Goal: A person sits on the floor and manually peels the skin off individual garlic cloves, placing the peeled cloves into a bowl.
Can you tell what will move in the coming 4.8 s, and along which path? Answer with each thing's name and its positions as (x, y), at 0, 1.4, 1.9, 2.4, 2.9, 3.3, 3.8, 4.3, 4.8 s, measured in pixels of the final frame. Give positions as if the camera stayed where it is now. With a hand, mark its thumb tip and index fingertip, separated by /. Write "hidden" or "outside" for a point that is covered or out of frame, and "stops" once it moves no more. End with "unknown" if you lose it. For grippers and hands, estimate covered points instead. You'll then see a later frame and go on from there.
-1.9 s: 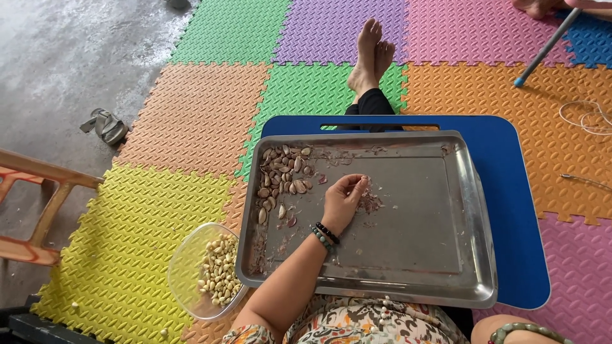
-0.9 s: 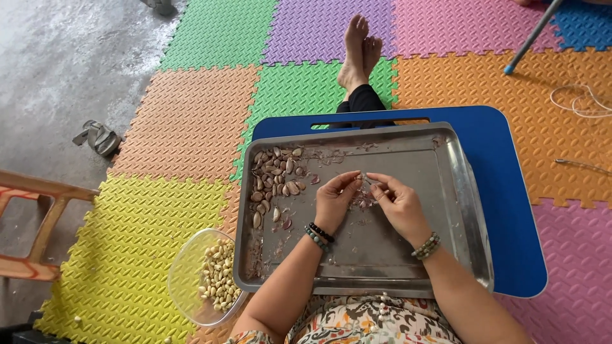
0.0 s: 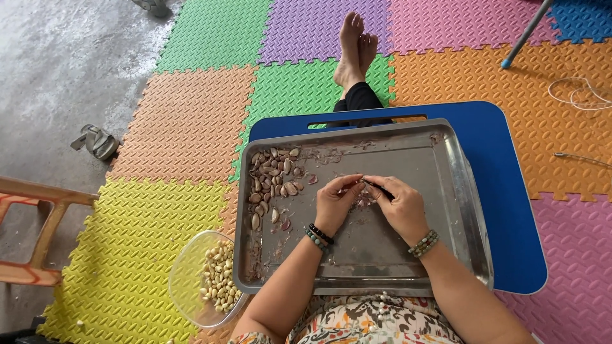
left hand: (363, 185)/(360, 176) (370, 188)/(366, 181) (351, 176)/(356, 174) (353, 180)/(359, 176) (357, 180)/(360, 176) (357, 181)/(360, 178) (359, 182)/(360, 178) stops

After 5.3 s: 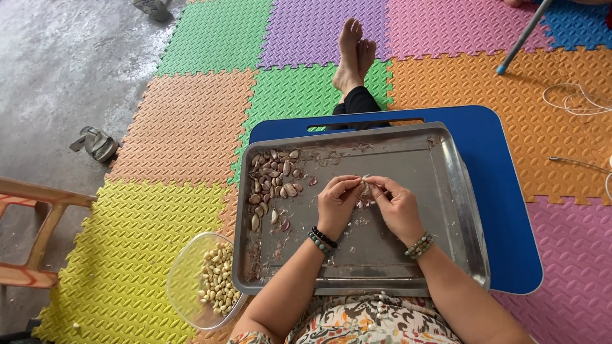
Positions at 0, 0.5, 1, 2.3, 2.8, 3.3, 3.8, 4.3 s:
small black-handled knife: (384, 192) (385, 189) (386, 187) (386, 191) (393, 187) (383, 195) (384, 195) (388, 204)
right hand: (373, 186)/(365, 182) (373, 183)/(367, 177) (375, 183)/(370, 176) (374, 181)/(370, 179) (387, 177)/(381, 174) (368, 189)/(363, 183) (370, 188)/(363, 185) (385, 177)/(380, 174)

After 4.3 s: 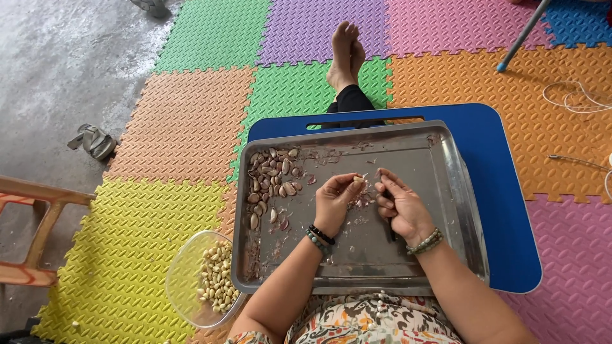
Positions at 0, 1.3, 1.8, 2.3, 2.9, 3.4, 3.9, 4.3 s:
garlic clove: (359, 179) (366, 183) (347, 174) (357, 182) (355, 181) (362, 185) stops
left hand: (358, 183)/(356, 176) (368, 189)/(364, 181) (344, 176)/(345, 170) (354, 183)/(354, 176) (358, 185)/(353, 177) (364, 192)/(360, 183) (366, 193)/(361, 186) (363, 188)/(359, 181)
right hand: (385, 176)/(380, 172) (374, 183)/(370, 179) (386, 175)/(381, 170) (366, 186)/(363, 183) (369, 189)/(368, 186) (369, 190)/(362, 183) stops

